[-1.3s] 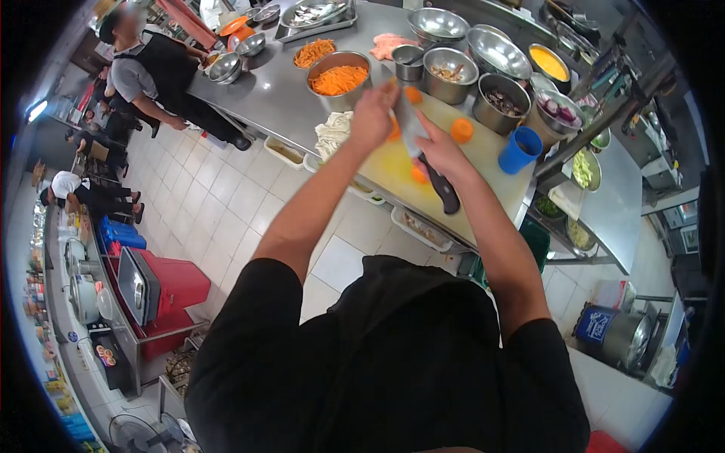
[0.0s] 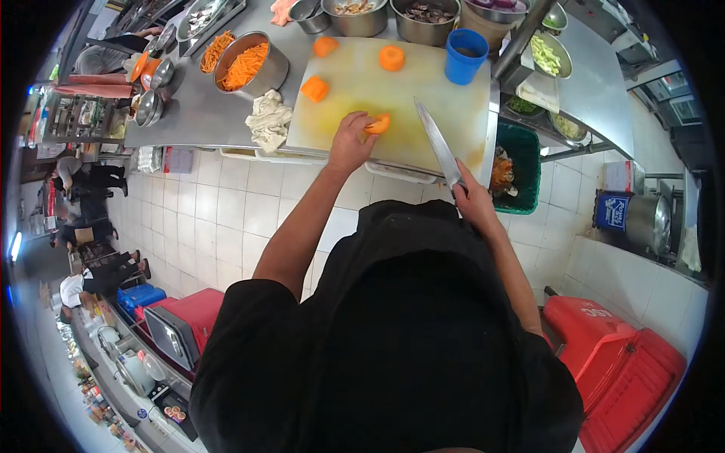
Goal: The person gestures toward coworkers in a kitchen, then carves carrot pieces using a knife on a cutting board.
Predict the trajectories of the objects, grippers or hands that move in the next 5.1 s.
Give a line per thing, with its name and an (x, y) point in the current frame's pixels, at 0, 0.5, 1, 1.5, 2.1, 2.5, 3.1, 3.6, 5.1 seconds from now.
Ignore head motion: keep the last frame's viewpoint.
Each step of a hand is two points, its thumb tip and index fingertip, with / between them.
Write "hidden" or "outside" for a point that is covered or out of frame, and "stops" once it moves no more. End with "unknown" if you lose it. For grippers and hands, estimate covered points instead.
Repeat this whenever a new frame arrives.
large chef's knife with black handle: (444, 153) (443, 147) (450, 147) (448, 138) (450, 136) (450, 137) (446, 137) (463, 107) (487, 98)
carved orange carrot piece: (377, 125) (396, 130) (385, 127) (385, 128) (385, 128) (385, 128) (385, 126) (443, 140) (461, 149)
left hand: (374, 134)/(372, 119) (381, 144)/(378, 126) (367, 141)/(361, 127) (363, 141)/(364, 135) (230, 68)/(229, 63) (344, 115)/(331, 96) (379, 127)/(374, 119) (429, 143)/(431, 127) (453, 162)/(458, 135)
right hand: (458, 185)/(459, 158) (456, 174)/(452, 146) (460, 175)/(457, 146) (459, 170)/(457, 142) (458, 170)/(461, 145) (458, 169)/(461, 147) (459, 173)/(455, 146) (464, 159)/(464, 122) (474, 160)/(476, 136)

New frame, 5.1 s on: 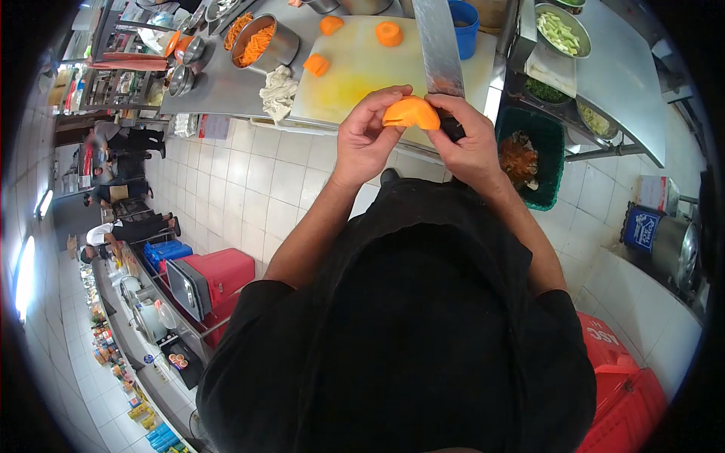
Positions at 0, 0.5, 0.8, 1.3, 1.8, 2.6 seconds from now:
large chef's knife with black handle: (442, 59) (442, 57) (426, 63) (431, 102) (417, 119) (414, 118)
carved orange carrot piece: (411, 113) (418, 112) (417, 117) (399, 108) (396, 110) (395, 113)
right hand: (431, 126)/(429, 100) (436, 123)/(434, 100) (436, 123)/(432, 92) (453, 148)/(450, 109) (448, 163)/(436, 125) (444, 156)/(431, 119)

